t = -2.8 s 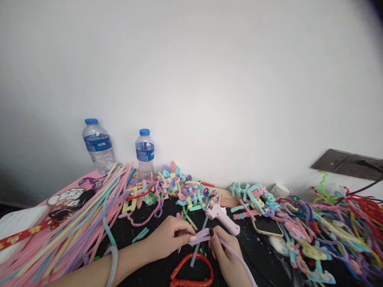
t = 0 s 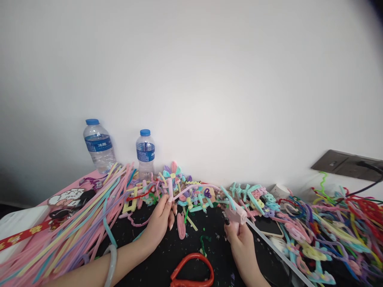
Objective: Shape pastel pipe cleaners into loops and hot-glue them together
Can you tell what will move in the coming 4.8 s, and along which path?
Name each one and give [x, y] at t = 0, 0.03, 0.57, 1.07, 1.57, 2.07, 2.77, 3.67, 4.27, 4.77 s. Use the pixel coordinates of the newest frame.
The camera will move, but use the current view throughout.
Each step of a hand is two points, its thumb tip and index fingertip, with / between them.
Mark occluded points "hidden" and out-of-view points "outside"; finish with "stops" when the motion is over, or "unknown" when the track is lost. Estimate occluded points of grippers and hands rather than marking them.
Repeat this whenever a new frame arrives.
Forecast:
lilac pipe cleaner: [178, 195] [178, 195] [181, 199] [174, 192] [173, 191] [178, 194] [191, 209] stops
pale pink hot glue gun: [236, 216] [236, 217] [216, 237] [211, 239] [235, 220] [236, 221] [218, 228] stops
left hand: [174, 199]/[175, 206] [175, 199]/[175, 207] [178, 202]/[177, 213] [170, 196]/[171, 203] [170, 194]/[171, 201] [173, 197]/[174, 205] [185, 212]/[184, 225] stops
right hand: [226, 219]/[224, 220] [224, 220]/[222, 218] [211, 242]/[207, 245] [208, 245]/[205, 247] [223, 219]/[225, 232] [224, 220]/[224, 236] [209, 235]/[204, 229] stops

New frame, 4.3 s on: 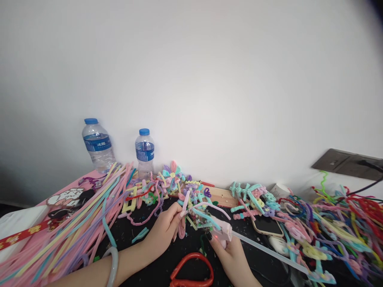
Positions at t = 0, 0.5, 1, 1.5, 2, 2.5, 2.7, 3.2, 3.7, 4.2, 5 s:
lilac pipe cleaner: [191, 209] [191, 209] [190, 210] [189, 210] [190, 211] [189, 210] [190, 210] [179, 195] [174, 194] [172, 192] [197, 224]
pale pink hot glue gun: [218, 226] [218, 226] [218, 225] [217, 225] [218, 226] [218, 227] [218, 227] [224, 219] [213, 218] [220, 212] [216, 214]
left hand: [184, 212]/[183, 225] [185, 211]/[184, 224] [186, 212]/[184, 226] [187, 214]/[184, 227] [187, 214]/[184, 226] [185, 210]/[183, 224] [186, 211]/[184, 225] [174, 198]/[175, 207] [170, 196]/[171, 203] [169, 195]/[170, 201] [190, 220]/[193, 225]
right hand: [209, 232]/[202, 223] [210, 232]/[203, 225] [209, 232]/[203, 224] [209, 232]/[203, 224] [210, 232]/[203, 227] [210, 234]/[204, 228] [209, 234]/[203, 227] [222, 228]/[218, 212] [223, 228]/[217, 214] [229, 224]/[226, 210] [218, 227]/[218, 244]

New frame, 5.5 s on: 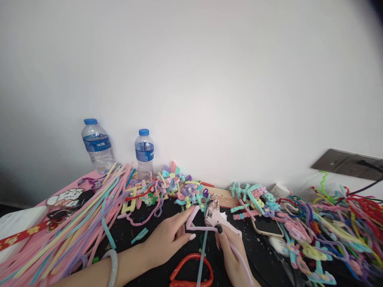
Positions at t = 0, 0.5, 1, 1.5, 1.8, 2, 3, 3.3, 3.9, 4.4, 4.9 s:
lilac pipe cleaner: [197, 228] [198, 233] [198, 234] stops
left hand: [191, 233]/[197, 205] [190, 235]/[202, 215] [190, 239]/[202, 220] [192, 238]/[202, 227] [192, 236]/[202, 228] [192, 235]/[202, 228] [193, 234]/[201, 235] [193, 234]/[199, 239] [192, 234]/[195, 244] [191, 234]/[189, 249] [192, 234]/[189, 248]
right hand: [218, 228]/[219, 247] [219, 230]/[220, 249] [216, 231]/[217, 249] [216, 228]/[217, 247] [215, 228]/[216, 248] [215, 228]/[216, 248] [214, 227]/[216, 247] [213, 228]/[215, 246] [210, 230]/[207, 238] stops

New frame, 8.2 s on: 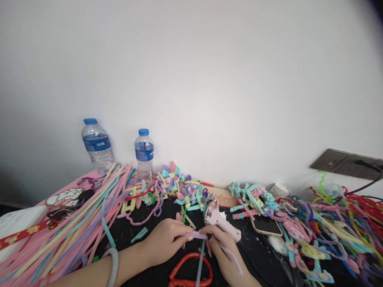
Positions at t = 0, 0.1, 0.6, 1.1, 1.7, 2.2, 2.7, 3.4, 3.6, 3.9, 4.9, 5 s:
left hand: [191, 234]/[189, 246] [191, 233]/[189, 247] [191, 234]/[193, 244] [192, 233]/[191, 246] [192, 233]/[191, 246] [192, 233]/[191, 246] [191, 234]/[190, 247] [191, 235]/[193, 245] [190, 236]/[193, 243] [190, 236]/[194, 243] [191, 240]/[199, 237] [192, 242]/[199, 235]

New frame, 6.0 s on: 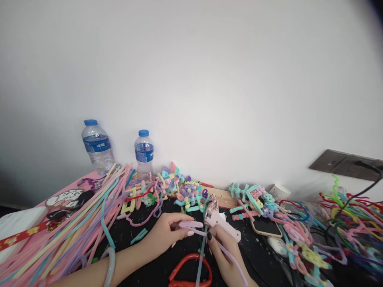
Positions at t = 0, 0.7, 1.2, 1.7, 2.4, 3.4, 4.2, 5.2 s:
lilac pipe cleaner: [196, 229] [196, 227] [201, 223] [188, 199] [183, 195] [194, 205] stops
pale pink hot glue gun: [214, 215] [214, 215] [214, 215] [215, 216] [216, 220] [215, 230] [218, 228] [222, 225]
left hand: [192, 232]/[194, 224] [190, 218]/[195, 220] [193, 224]/[193, 233] [181, 204]/[181, 212] [178, 203]/[176, 213] [185, 212]/[182, 224] stops
right hand: [210, 235]/[212, 249] [209, 237]/[208, 249] [218, 227]/[215, 231] [217, 227]/[221, 212] [216, 230]/[210, 221] [210, 237]/[207, 244] [211, 235]/[206, 238] [213, 229]/[209, 221]

